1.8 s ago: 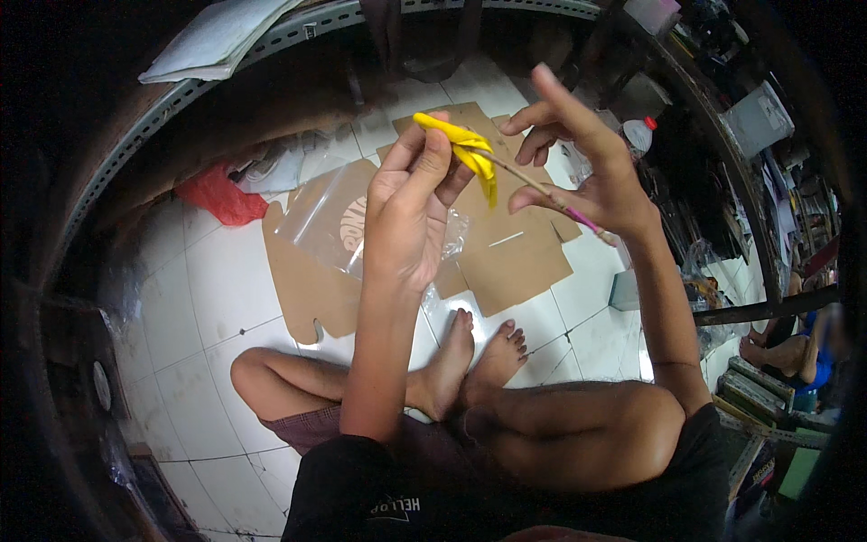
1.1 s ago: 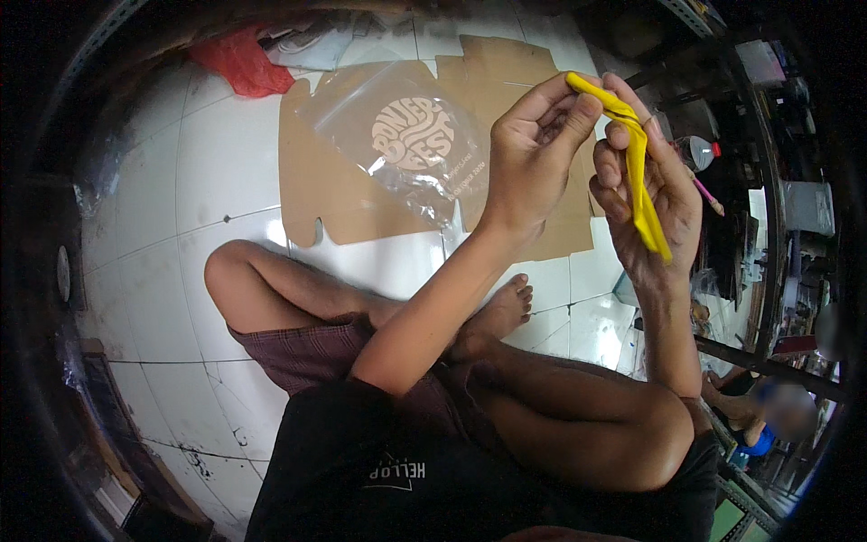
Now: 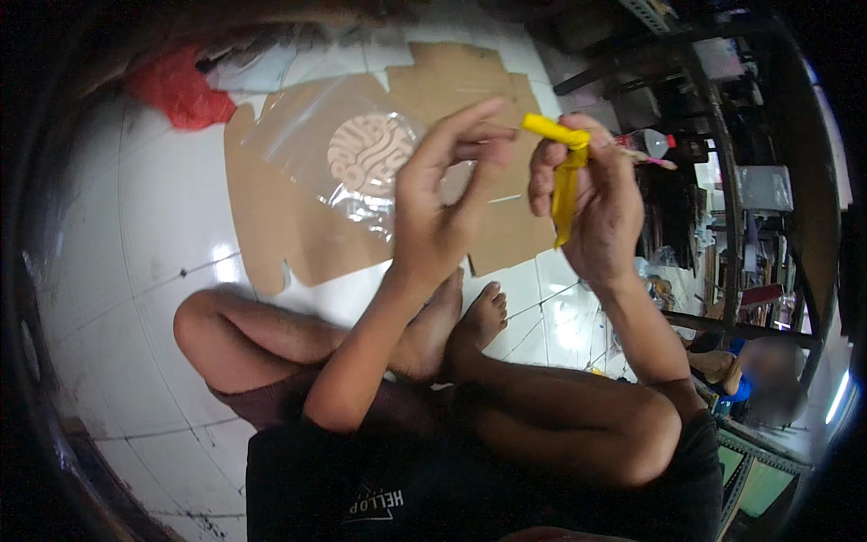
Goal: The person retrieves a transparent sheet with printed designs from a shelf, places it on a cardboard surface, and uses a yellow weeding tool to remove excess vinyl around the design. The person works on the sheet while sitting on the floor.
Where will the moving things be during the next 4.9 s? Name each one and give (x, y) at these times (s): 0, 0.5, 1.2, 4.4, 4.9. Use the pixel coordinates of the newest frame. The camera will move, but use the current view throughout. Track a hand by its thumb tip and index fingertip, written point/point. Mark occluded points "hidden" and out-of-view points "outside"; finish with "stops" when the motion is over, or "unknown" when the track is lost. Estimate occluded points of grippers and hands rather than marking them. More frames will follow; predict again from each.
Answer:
thin stick tool with yellow cloth-wrapped tip: (580, 140) (583, 166) (459, 115) (385, 147) (384, 149)
clear plastic bag with printed round logo: (360, 152) (360, 152) (354, 156) (337, 164) (337, 164)
left hand: (513, 150)/(508, 119) (514, 153)/(514, 133) (348, 192)/(323, 131) unknown
right hand: (607, 134)/(554, 114) (610, 152)/(531, 128) (458, 104)/(423, 122) (373, 140)/(359, 154) (367, 145)/(356, 157)

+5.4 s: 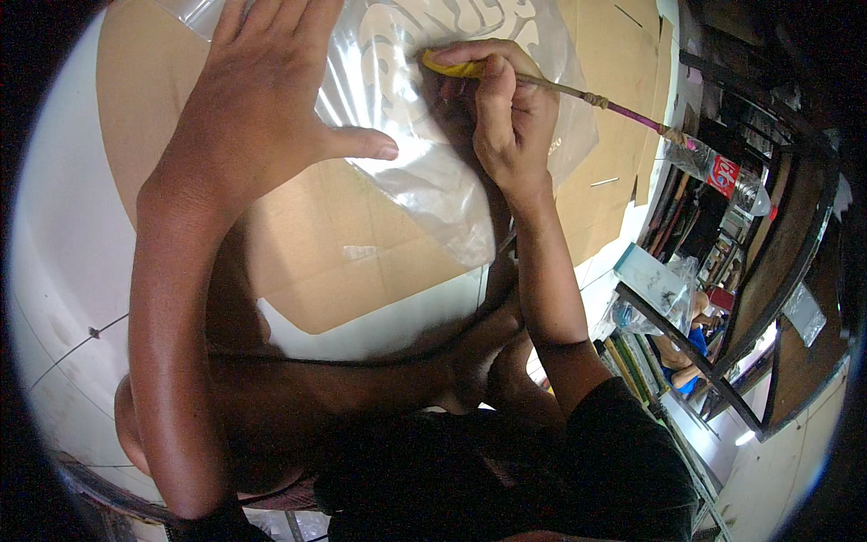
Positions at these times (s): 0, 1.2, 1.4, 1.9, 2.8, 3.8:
right hand: (484, 54)/(439, 62) (484, 62)/(440, 69) (482, 59)/(439, 67) (503, 49)/(447, 58) (500, 51)/(446, 52) (488, 51)/(443, 58)

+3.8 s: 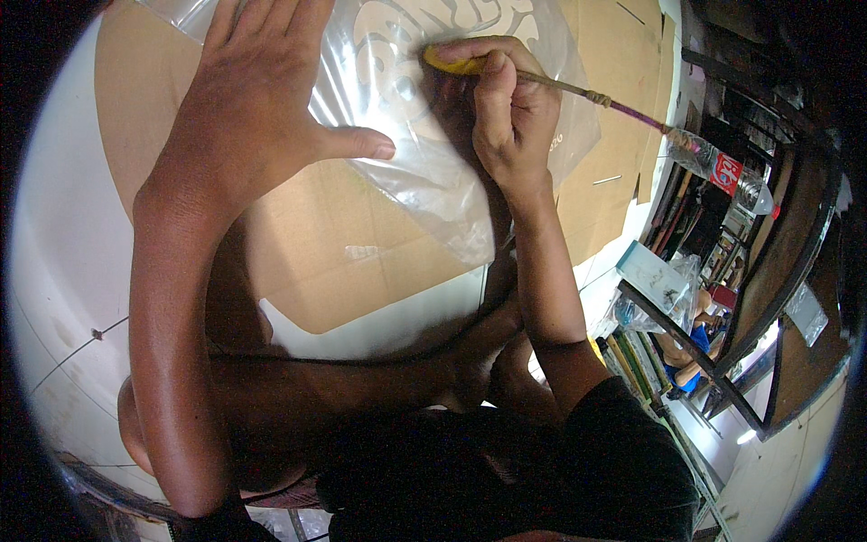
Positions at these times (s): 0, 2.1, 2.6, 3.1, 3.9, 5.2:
thin stick tool with yellow cloth-wrapped tip: (523, 75) (526, 76) (521, 76) (572, 49) (536, 101) (576, 92)
right hand: (487, 49)/(442, 56) (490, 49)/(444, 58) (485, 51)/(439, 59) (596, 51)/(535, 22) (507, 74)/(455, 75) (601, 85)/(522, 58)

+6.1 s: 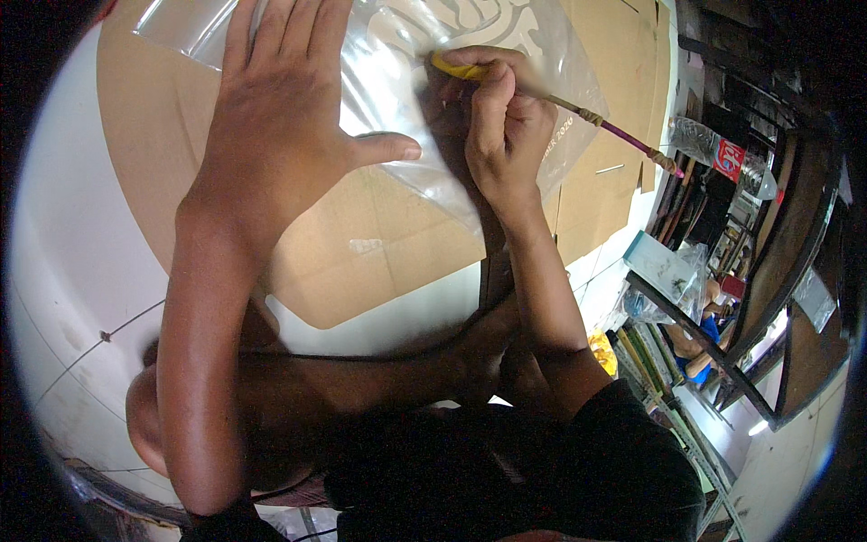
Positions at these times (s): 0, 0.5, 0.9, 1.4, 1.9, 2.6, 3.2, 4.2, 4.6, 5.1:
thin stick tool with yellow cloth-wrapped tip: (524, 89) (522, 90) (564, 69) (616, 103) (596, 86) (596, 84) (599, 77) (578, 135) (563, 137) (557, 127)
clear plastic bag with printed round logo: (416, 53) (416, 53) (410, 55) (423, 71) (423, 67) (418, 66) (408, 89) (411, 92) (384, 87) (416, 75)
left hand: (403, 140)/outside (408, 138)/outside (403, 135)/outside (330, 168)/outside (324, 155)/outside (320, 146)/outside (340, 116)/outside (403, 126)/(429, 15) (400, 108)/outside (415, 132)/(423, 6)
right hand: (487, 61)/(449, 63) (489, 61)/(446, 64) (600, 65)/(569, 44) (625, 95)/(592, 71) (591, 70)/(561, 52) (590, 67)/(556, 48) (596, 65)/(564, 42) (584, 114)/(524, 94) (559, 109)/(499, 94) (554, 105)/(496, 90)

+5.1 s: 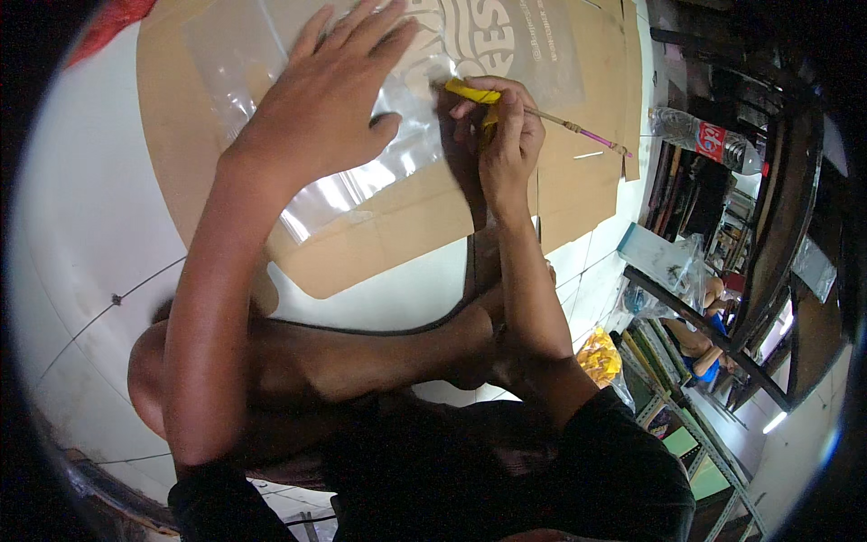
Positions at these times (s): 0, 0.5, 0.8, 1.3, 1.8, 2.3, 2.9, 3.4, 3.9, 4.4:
thin stick tool with yellow cloth-wrapped tip: (523, 107) (512, 99) (507, 98) (513, 98) (508, 93) (505, 94) (507, 93) (502, 94) (504, 96) (523, 90)
right hand: (517, 88)/(469, 81) (491, 78)/(450, 78) (486, 78)/(445, 78) (495, 82)/(457, 83) (488, 74)/(448, 77) (482, 78)/(445, 81) (486, 77)/(446, 80) (476, 80)/(442, 87) (486, 77)/(446, 81) (511, 70)/(465, 70)

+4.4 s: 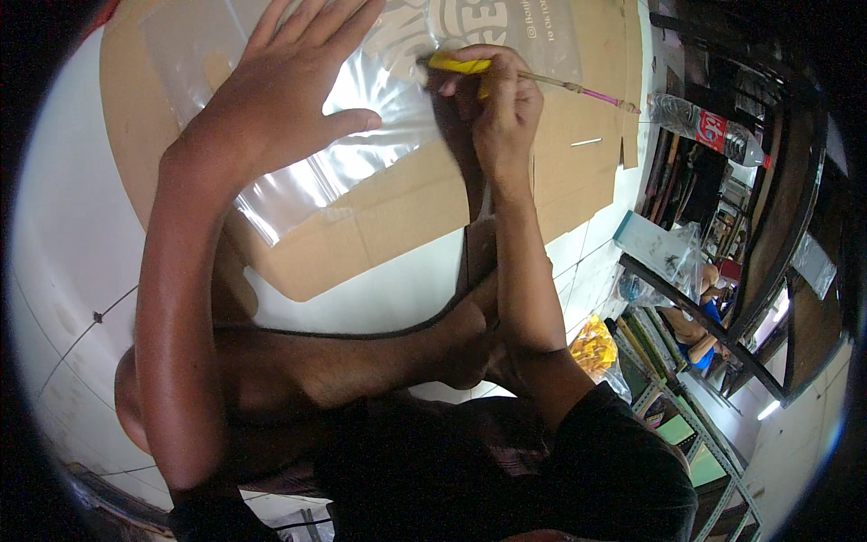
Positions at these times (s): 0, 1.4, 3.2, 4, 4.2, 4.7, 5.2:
thin stick tool with yellow cloth-wrapped tip: (518, 73) (505, 36) (493, 44) (505, 26) (502, 23) (554, 21) (530, 24)
clear plastic bag with printed round logo: (370, 60) (354, 74) hidden (351, 88) (351, 88) (340, 75) (359, 65)
right hand: (505, 52)/(453, 52) (478, 15)/(434, 23) (462, 28)/(426, 39) (488, 16)/(445, 20) (479, 15)/(439, 21) (576, 15)/(520, 5) (553, 15)/outside

